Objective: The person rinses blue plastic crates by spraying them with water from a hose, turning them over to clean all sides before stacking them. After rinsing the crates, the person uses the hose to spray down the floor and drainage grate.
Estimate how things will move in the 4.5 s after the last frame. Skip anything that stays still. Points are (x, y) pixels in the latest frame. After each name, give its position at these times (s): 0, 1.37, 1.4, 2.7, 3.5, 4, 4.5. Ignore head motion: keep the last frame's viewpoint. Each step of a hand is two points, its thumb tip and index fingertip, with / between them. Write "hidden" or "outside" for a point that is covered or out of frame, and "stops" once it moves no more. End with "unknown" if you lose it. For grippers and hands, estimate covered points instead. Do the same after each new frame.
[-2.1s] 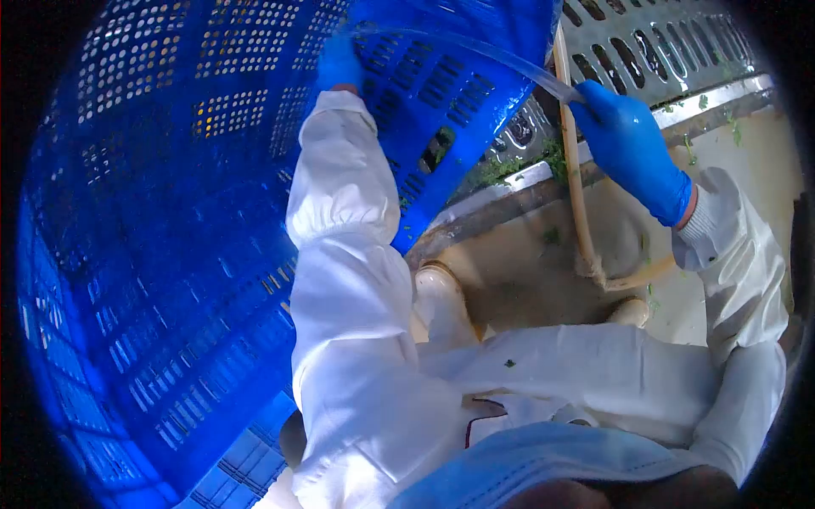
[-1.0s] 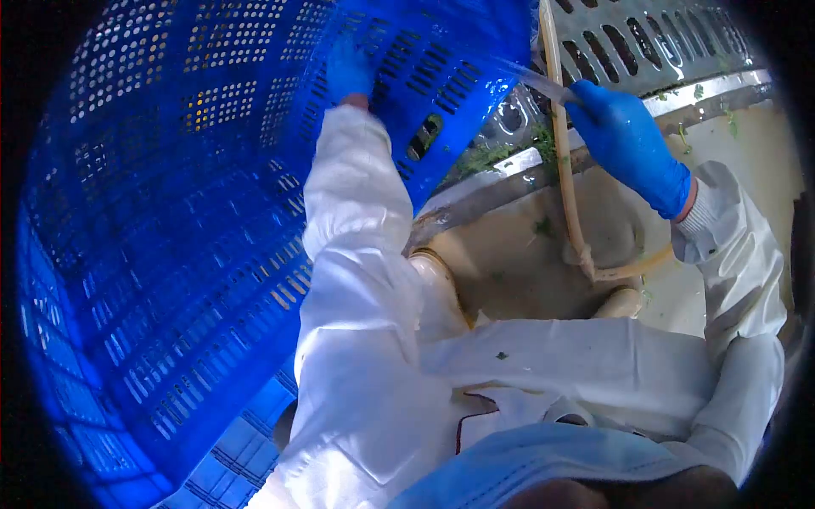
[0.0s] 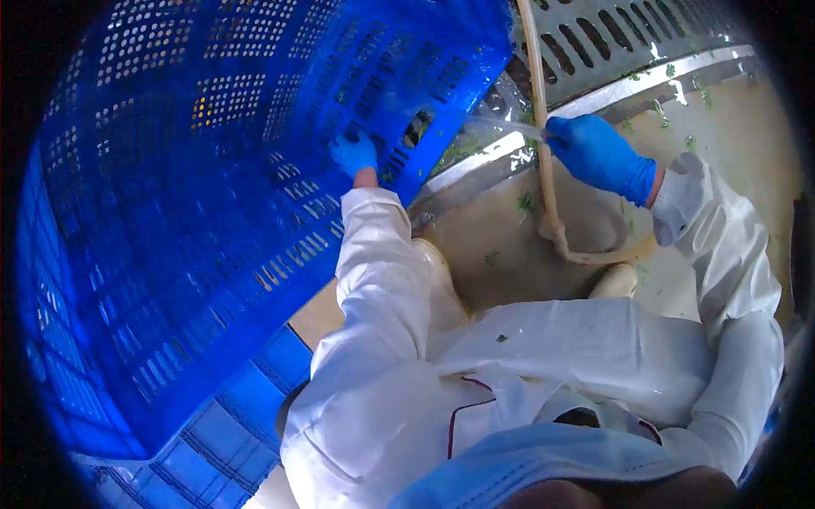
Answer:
blue perforated plastic crate: (216, 185) (216, 185) (216, 185) (216, 185) (216, 185) (216, 185) (208, 99)
beige water hose: (555, 232) (559, 232) (560, 232) (581, 238) (623, 224) (670, 311) (535, 332)
left hand: (360, 132)/(346, 128) (420, 147)/(405, 135) (403, 146)/(385, 137) (406, 170)/(393, 163) (540, 136)/(530, 112) unknown
right hand: (558, 139)/(559, 132) (576, 129)/(575, 122) (573, 134)/(571, 128) (553, 156)/(550, 150) (635, 159)/(633, 150) (538, 378)/(540, 364) (303, 346)/(303, 335)

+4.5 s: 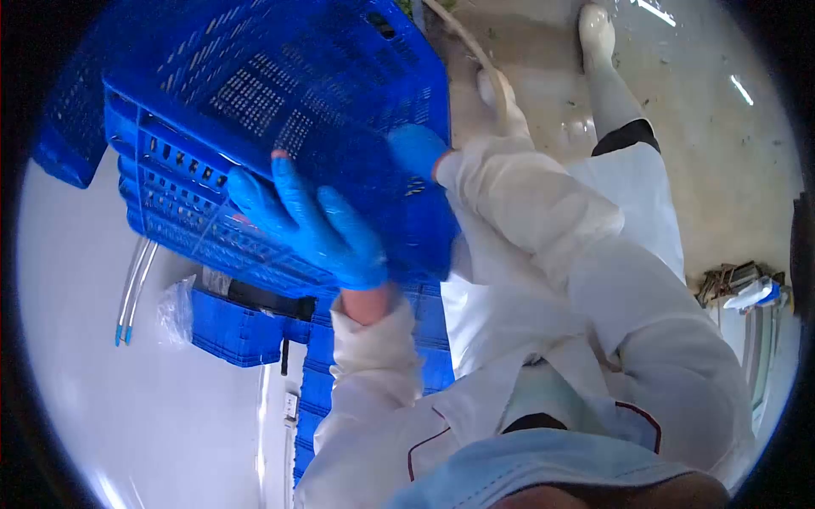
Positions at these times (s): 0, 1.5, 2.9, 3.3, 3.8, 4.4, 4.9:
blue perforated plastic crate: (287, 140) (322, 101) (304, 109) (300, 129) (303, 155) (328, 166) (329, 170)
beige water hose: (484, 61) (565, 83) (541, 49) (536, 35) outside outside outside
left hand: (330, 187)/(281, 156) (604, 100)/(591, 37) (559, 133)/(535, 78) (414, 217)/(288, 217) (351, 330)/(309, 332) (392, 318)/(383, 311) (392, 316)/(383, 312)
right hand: (394, 149)/(396, 148) (467, 130)/(464, 132) (439, 70)/(438, 71) (454, 63)/(455, 67) (629, 25)/(618, 9) (375, 281)/(388, 247) (547, 129)/(544, 108)

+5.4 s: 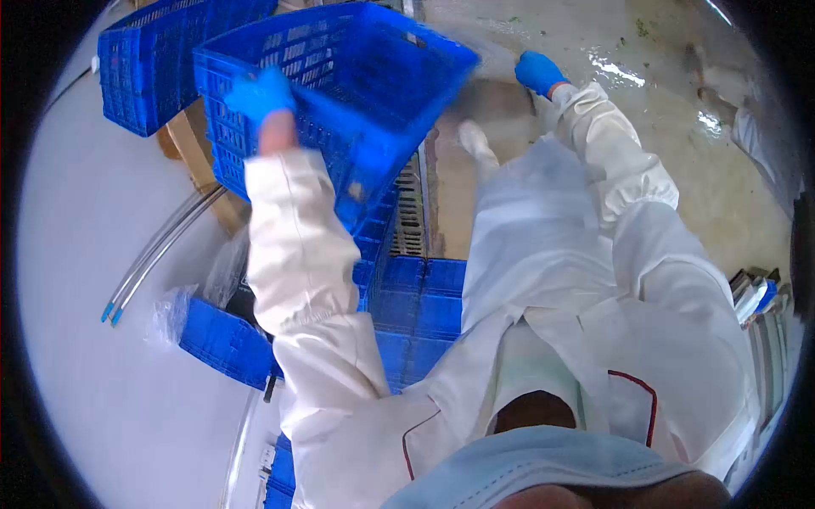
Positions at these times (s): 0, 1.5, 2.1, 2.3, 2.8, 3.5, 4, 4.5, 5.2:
blue perforated plastic crate: (331, 108) (391, 68) (389, 67) (389, 66) (387, 65) (381, 63) (376, 68) (378, 73) (408, 75)
beige water hose: hidden (510, 9) (523, 19) (523, 20) (521, 18) (526, 1) (524, 8) (541, 20) (546, 45)
left hand: (271, 68)/(261, 74) outside outside outside outside outside outside outside outside
right hand: (520, 66)/(523, 68) (458, 55)/(455, 55) (452, 59)/(447, 60) (447, 52)/(443, 53) (453, 53)/(449, 54) (472, 32)/(471, 33) (465, 38)/(463, 39) (472, 51)/(470, 53) (478, 55)/(476, 57)

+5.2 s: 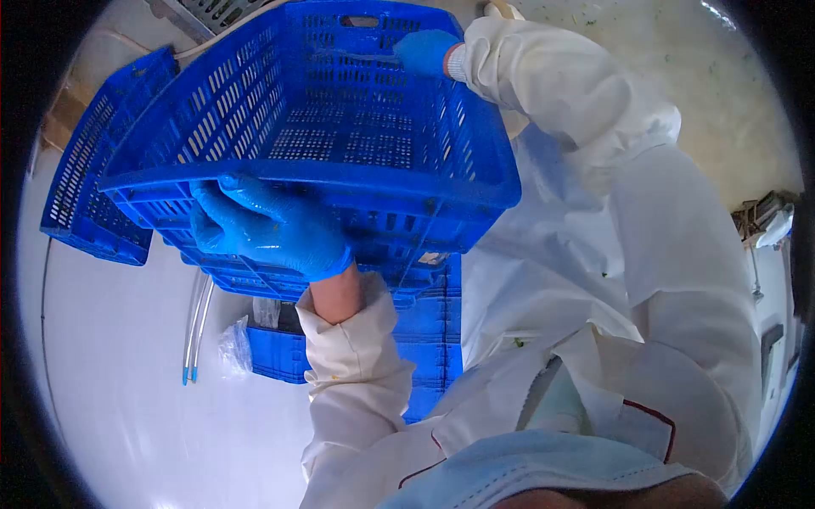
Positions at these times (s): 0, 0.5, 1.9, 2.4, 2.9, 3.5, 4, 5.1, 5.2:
blue perforated plastic crate: (325, 146) (315, 143) (197, 153) (197, 153) (197, 153) (197, 153) (197, 153) (189, 147) (213, 162)
beige water hose: (499, 9) hidden hidden hidden (306, 323) (300, 295) (289, 179) outside outside
left hand: (228, 176)/(201, 171) (219, 170)/(198, 164) (441, 302)/(440, 300) (493, 302)/(494, 294) (552, 302)/(550, 297) (556, 290)/(558, 285) (529, 305)/(531, 299) (275, 214)/(233, 243) (318, 237)/(270, 263)
right hand: (403, 64)/(405, 62) (381, 30)/(383, 26) (435, 267)/(467, 231) (321, 391)/(325, 349) (379, 311)/(378, 293) (378, 287)/(380, 267) (415, 193)/(422, 170) outside outside

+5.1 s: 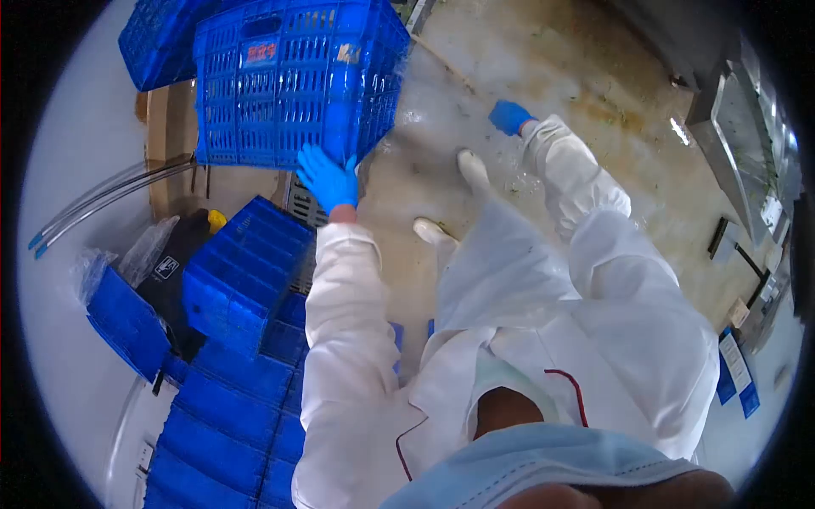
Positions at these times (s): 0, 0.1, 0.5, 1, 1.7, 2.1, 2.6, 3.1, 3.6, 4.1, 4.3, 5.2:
blue perforated plastic crate: (299, 83) (295, 105) (299, 144) (333, 165) (344, 172) (343, 172) (341, 179) (344, 176) (362, 172) (371, 165) stops
beige water hose: (448, 66) (452, 61) (466, 58) (454, 94) hidden hidden hidden hidden (450, 76) (456, 67) (461, 69) (447, 65)
left hand: (351, 157)/(313, 145) (347, 190)/(308, 178) (272, 177)/(253, 183) (314, 257)/(302, 255) (318, 253)/(308, 253) (313, 252)/(304, 254) (315, 250)/(305, 253) (311, 244)/(301, 243) (312, 271)/(319, 266) (385, 204)/(383, 205) (411, 142)/(409, 147) (420, 164)/(411, 158)
right hand: (493, 115)/(499, 121) (503, 107)/(509, 114) (488, 115)/(494, 117) (411, 169)/(413, 168) (433, 113)/(435, 111) (424, 129)/(427, 126) (403, 168)/(406, 164) (460, 84)/(472, 83) (487, 91)/(490, 89) (476, 94)/(478, 94) (465, 94)/(470, 94) (481, 113)/(484, 112)

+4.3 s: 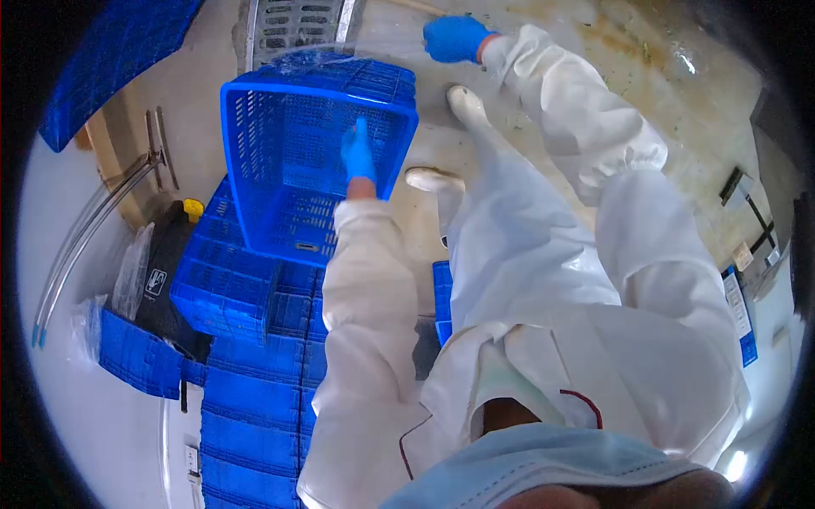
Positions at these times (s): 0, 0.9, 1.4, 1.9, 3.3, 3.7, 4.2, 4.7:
blue perforated plastic crate: (318, 153) (307, 176) (276, 256) (317, 298) (478, 393) (466, 388) (461, 386) (435, 402)
beige water hose: (420, 9) (388, 15) (401, 44) (448, 117) (382, 186) (377, 207) (338, 249) (283, 333)
left hand: (362, 121)/(363, 123) (374, 162)/(362, 154) (318, 327)/(315, 317) (368, 324)/(372, 312) (502, 379)/(500, 378) (493, 384)/(493, 385) (487, 377)/(489, 380) (428, 393)/(434, 393)
right hand: (430, 46)/(438, 44) (456, 88)/(460, 83) (507, 47)/(513, 50) (416, 63)/(429, 75) (366, 163)/(377, 174) (380, 204)/(386, 202) (403, 246)/(399, 241) (315, 331)/(314, 318)

